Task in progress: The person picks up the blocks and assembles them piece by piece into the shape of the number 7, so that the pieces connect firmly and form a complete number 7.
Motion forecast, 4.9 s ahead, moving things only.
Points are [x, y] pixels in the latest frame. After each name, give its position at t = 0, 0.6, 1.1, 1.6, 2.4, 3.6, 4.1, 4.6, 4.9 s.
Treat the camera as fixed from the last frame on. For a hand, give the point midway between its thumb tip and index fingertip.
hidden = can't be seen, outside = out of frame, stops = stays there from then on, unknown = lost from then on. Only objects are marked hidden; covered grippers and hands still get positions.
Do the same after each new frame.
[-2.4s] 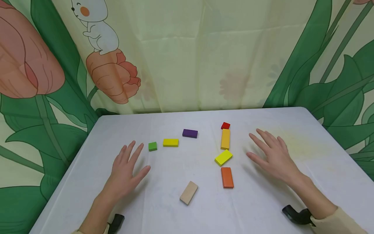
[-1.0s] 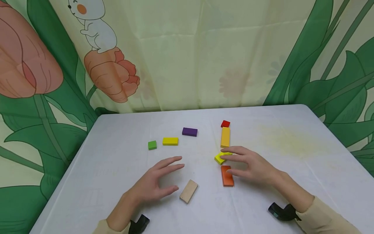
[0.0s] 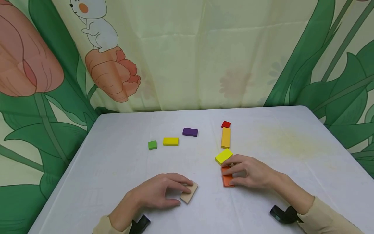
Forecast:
natural wood block: [189, 192] [189, 192] [189, 192] [189, 191] [194, 187] [203, 177] [205, 174] stops
dark orange block: [227, 177] [226, 178] [218, 178] [212, 172] [208, 161] [207, 157] stops
left hand: [187, 199] [188, 199] [188, 199] [189, 198] [194, 193] [205, 184] [206, 182] stops
right hand: [228, 180] [226, 181] [218, 183] [212, 176] [207, 165] [207, 158] stops

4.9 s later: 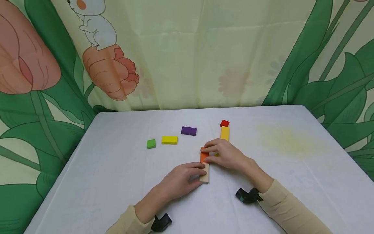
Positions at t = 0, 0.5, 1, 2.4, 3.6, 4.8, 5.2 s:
right hand: [205, 156] [204, 158] [204, 159] [206, 159] [222, 148] [223, 158] [223, 155]

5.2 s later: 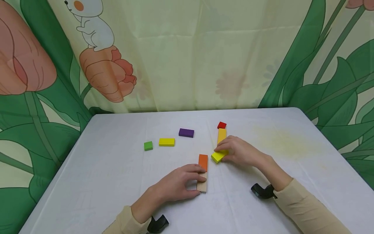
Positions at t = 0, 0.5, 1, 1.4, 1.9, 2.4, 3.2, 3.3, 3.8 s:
bright yellow block: [220, 155] [213, 144] [207, 143] [206, 146] stops
right hand: [221, 156] [215, 146] [209, 145] [208, 146] [210, 142] [208, 142] [206, 143] stops

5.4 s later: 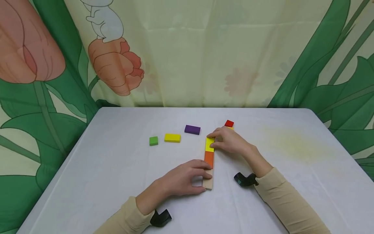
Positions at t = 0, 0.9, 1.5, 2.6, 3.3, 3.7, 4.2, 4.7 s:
right hand: [211, 142] [211, 142] [211, 142] [221, 132] [227, 135] [228, 137] [226, 138] [222, 136]

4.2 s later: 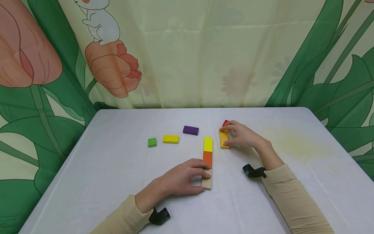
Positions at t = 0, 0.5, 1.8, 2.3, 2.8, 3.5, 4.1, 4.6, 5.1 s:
long amber block: [224, 138] [220, 135] [213, 128] [210, 128] [209, 128] [209, 129] [210, 130] stops
right hand: [224, 138] [220, 136] [214, 127] [210, 128] unknown

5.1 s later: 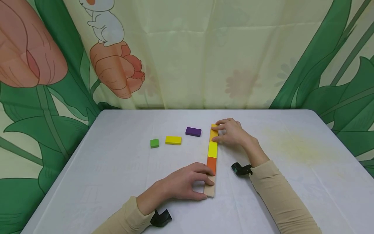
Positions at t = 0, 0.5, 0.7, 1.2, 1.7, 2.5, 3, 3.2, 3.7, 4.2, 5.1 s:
small red block: hidden hidden hidden [229, 126] [229, 126] [230, 126] [230, 126] [230, 126] [227, 124] [221, 119] [215, 121]
right hand: [214, 134] [214, 134] [215, 134] [220, 127] [229, 122] [233, 127] [233, 127] [233, 127] [230, 125] [224, 120] [219, 120]

